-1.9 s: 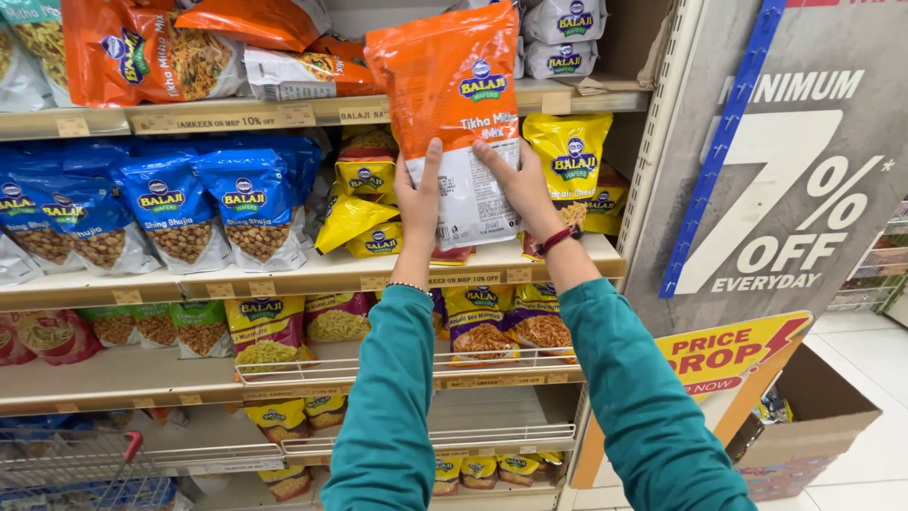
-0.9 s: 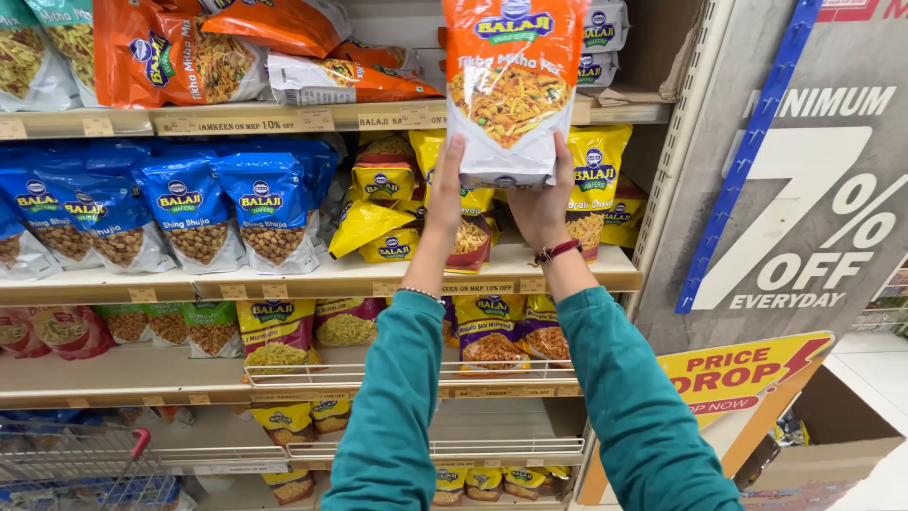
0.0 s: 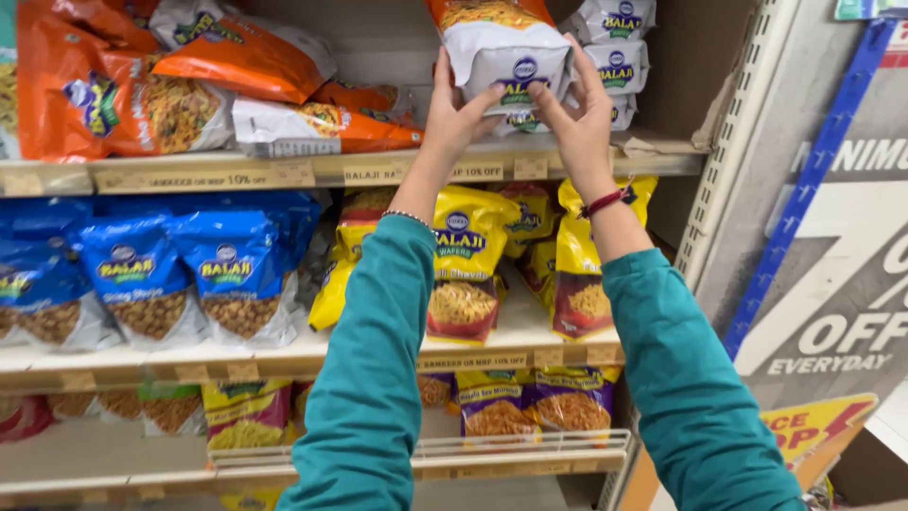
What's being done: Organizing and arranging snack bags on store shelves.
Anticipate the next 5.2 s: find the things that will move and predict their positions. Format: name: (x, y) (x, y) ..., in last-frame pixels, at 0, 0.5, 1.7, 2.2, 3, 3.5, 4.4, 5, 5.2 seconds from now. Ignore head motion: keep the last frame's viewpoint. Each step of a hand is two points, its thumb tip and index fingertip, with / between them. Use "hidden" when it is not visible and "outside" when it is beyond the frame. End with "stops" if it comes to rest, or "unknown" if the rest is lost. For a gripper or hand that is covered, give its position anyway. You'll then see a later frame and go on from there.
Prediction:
orange and white Tikha Mitha Mix bag: (504, 50) (508, 19) (485, 34) stops
orange and white Tikha Mitha Mix bag: (324, 128) (324, 128) (324, 128) (309, 135) (350, 131) (342, 216) (339, 164) (306, 104) (345, 86)
left hand: (498, 97)/(448, 43) (496, 31)/(465, 11) (359, 105)/(347, 73) (305, 167)/(309, 130) (344, 138)/(329, 143) (323, 233)/(347, 233) (346, 246)/(308, 173) (358, 142)/(292, 72) (386, 107)/(329, 47)
right hand: (533, 89)/(565, 38) (527, 24)/(555, 15) (407, 117)/(403, 92) (371, 148)/(378, 143) (431, 141)/(437, 119) (408, 193)/(400, 184) (436, 179)/(391, 151) (403, 124)/(400, 91) (396, 118)/(414, 61)

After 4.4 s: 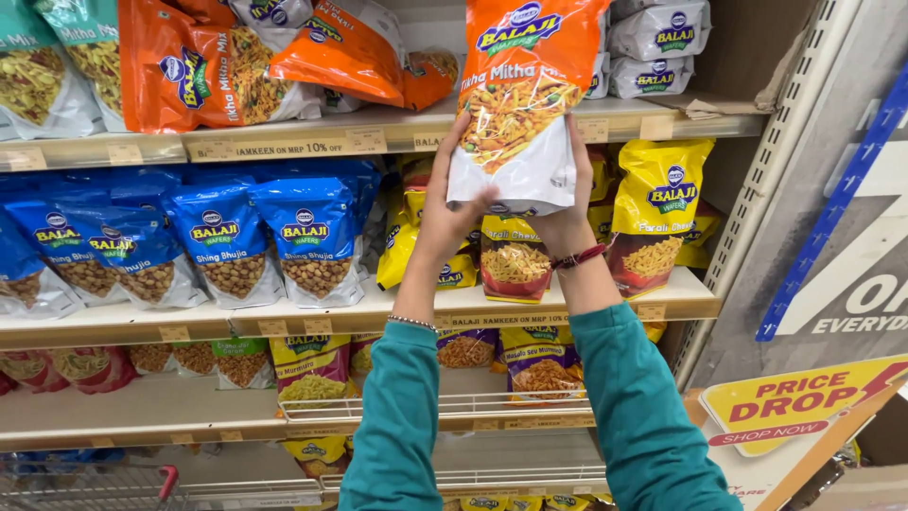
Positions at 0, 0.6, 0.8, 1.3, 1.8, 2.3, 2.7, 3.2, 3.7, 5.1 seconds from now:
orange and white Tikha Mitha Mix bag: (525, 97) (470, 49) (484, 35) (484, 58) (482, 66) stops
orange and white Tikha Mitha Mix bag: (345, 54) (345, 54) (345, 54) (345, 54) (345, 54) (381, 78) (406, 66) (441, 40) (480, 73) (503, 13)
left hand: (496, 180)/(460, 115) (489, 89)/(429, 23) (502, 57)/outside (485, 89)/(463, 42) (467, 60)/(462, 46) (409, 163)/(411, 86) (397, 68)/(401, 37) outside (452, 82)/(444, 70) (497, 44)/outside
right hand: (575, 119)/(527, 95) (535, 70)/(524, 40) (514, 68)/(530, 11) (507, 79)/(510, 49) (509, 79)/(506, 65) (485, 70)/(478, 55) (432, 135)/(433, 62) (449, 121)/(507, 48) (526, 112)/(528, 79) outside

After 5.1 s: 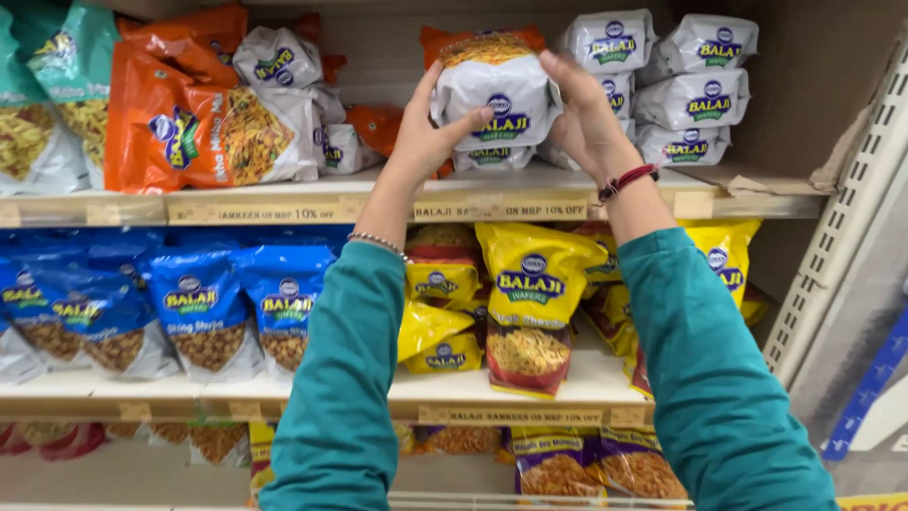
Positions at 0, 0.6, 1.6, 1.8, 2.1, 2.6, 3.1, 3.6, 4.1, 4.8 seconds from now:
orange and white Tikha Mitha Mix bag: (491, 88) (493, 99) (504, 126) stops
orange and white Tikha Mitha Mix bag: (377, 128) (377, 128) (406, 147) (406, 149) (385, 135) (348, 111) (422, 135) (478, 203) (496, 190) (426, 130)
left hand: (489, 117)/(448, 62) (481, 113)/(458, 80) (416, 185)/(436, 159) (408, 169)/(431, 151) (382, 132)/(389, 111) (294, 91)/(262, 82) (357, 94)/(309, 76) (377, 161)/(418, 143) (402, 157)/(420, 178) (402, 115)/(383, 119)
right hand: (553, 57)/(530, 51) (505, 119)/(516, 83) (481, 184)/(480, 96) (478, 186)/(480, 97) (474, 184)/(477, 96) (475, 178)/(471, 91) (484, 121)/(463, 113) (543, 179)/(521, 172) (573, 161)/(545, 162) (449, 210)/(467, 118)

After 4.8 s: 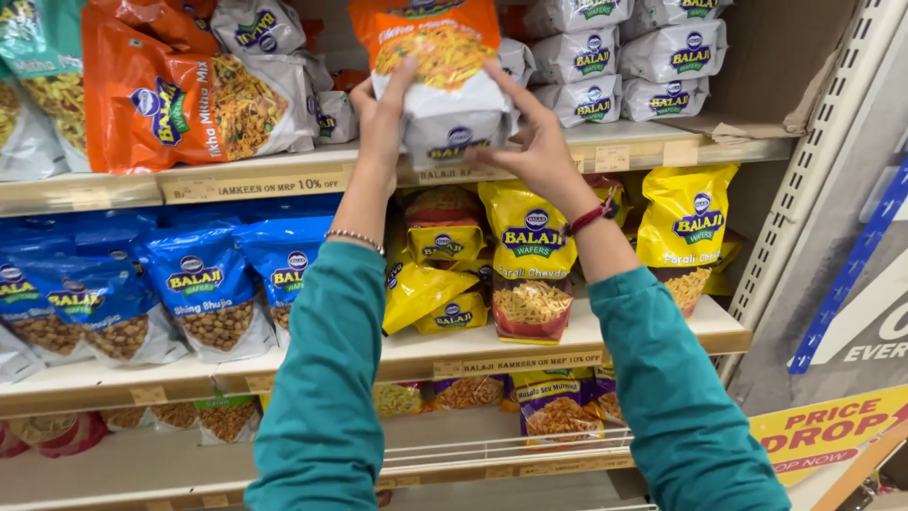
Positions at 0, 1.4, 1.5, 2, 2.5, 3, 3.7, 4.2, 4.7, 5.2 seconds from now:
orange and white Tikha Mitha Mix bag: (440, 78) (495, 27) stops
orange and white Tikha Mitha Mix bag: (196, 108) (196, 108) (196, 108) (196, 108) (196, 108) (196, 116) (256, 64) (363, 81) (396, 102) (403, 108)
left hand: (410, 64)/(383, 71) (473, 58)/(474, 29) (474, 61)/(476, 36) (468, 64)/(465, 31) (442, 49)/(442, 11) (179, 137)/(137, 147) (261, 118)/(200, 96) (323, 103)/(267, 70) (297, 86)/(339, 81) (302, 99)/(340, 104)
right hand: (468, 162)/(483, 63) (506, 46)/(504, 25) (504, 49)/(498, 26) (511, 48)/(503, 39) (494, 45)/(489, 30) (245, 126)/(256, 60) (260, 95)/(313, 79) (403, 75)/(397, 77) (462, 96)/(451, 75) (487, 79)/(483, 77)

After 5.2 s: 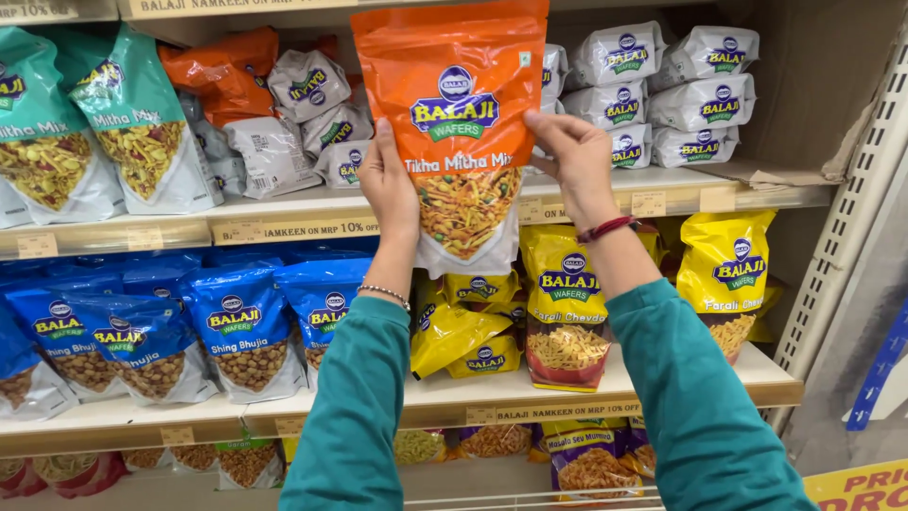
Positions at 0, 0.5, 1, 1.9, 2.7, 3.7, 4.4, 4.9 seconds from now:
orange and white Tikha Mitha Mix bag: (458, 139) (462, 136) (456, 160) (451, 133) (472, 125) (461, 128) (447, 123) (464, 156)
orange and white Tikha Mitha Mix bag: (342, 163) (342, 163) (342, 163) (392, 148) (401, 144) (416, 169) (396, 179) (485, 188)
left hand: (382, 128)/(411, 134) (384, 122)/(417, 132) (451, 178)/(433, 156) (400, 154)/(395, 121) (378, 136)/(385, 130) (414, 213)/(398, 150) (373, 230)/(384, 181) (501, 280)/(514, 220)
right hand: (549, 110)/(544, 109) (508, 110)/(488, 125) (497, 120)/(491, 120) (464, 163)/(470, 110) (487, 139)/(491, 109) (462, 131)/(479, 109) (466, 121)/(484, 120) (496, 157)/(484, 154)

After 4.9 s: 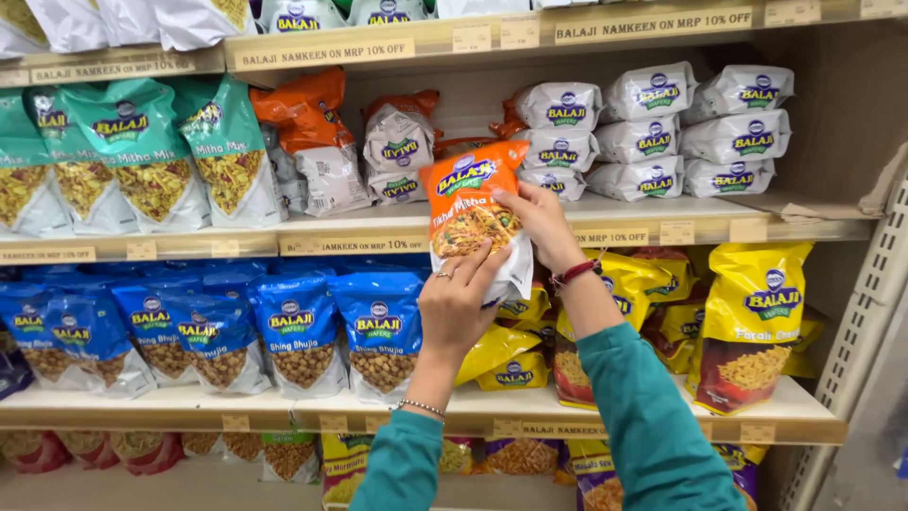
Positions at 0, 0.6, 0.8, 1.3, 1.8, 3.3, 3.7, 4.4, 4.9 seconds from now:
orange and white Tikha Mitha Mix bag: (480, 220) (544, 268) (562, 283) (544, 262) (500, 261) (454, 148) (442, 151) stops
orange and white Tikha Mitha Mix bag: (399, 138) (399, 138) (399, 138) (399, 138) hidden (410, 140) (410, 144) (424, 148) (432, 174)
left hand: (495, 301)/(503, 248) (466, 229)/(472, 212) (472, 240)/(478, 224) (448, 220)/(458, 204) (452, 234)/(464, 217) (442, 194)/(425, 142) (427, 186)/(421, 145) (423, 180)/(419, 160) (404, 183)/(410, 174)
right hand: (498, 193)/(490, 190) (573, 219)/(552, 201) (600, 198)/(570, 193) (553, 255)/(543, 225) (514, 263)/(543, 211) (487, 159)/(477, 124) (468, 168)/(464, 122) (457, 123)/(434, 128) (472, 168)/(453, 162)

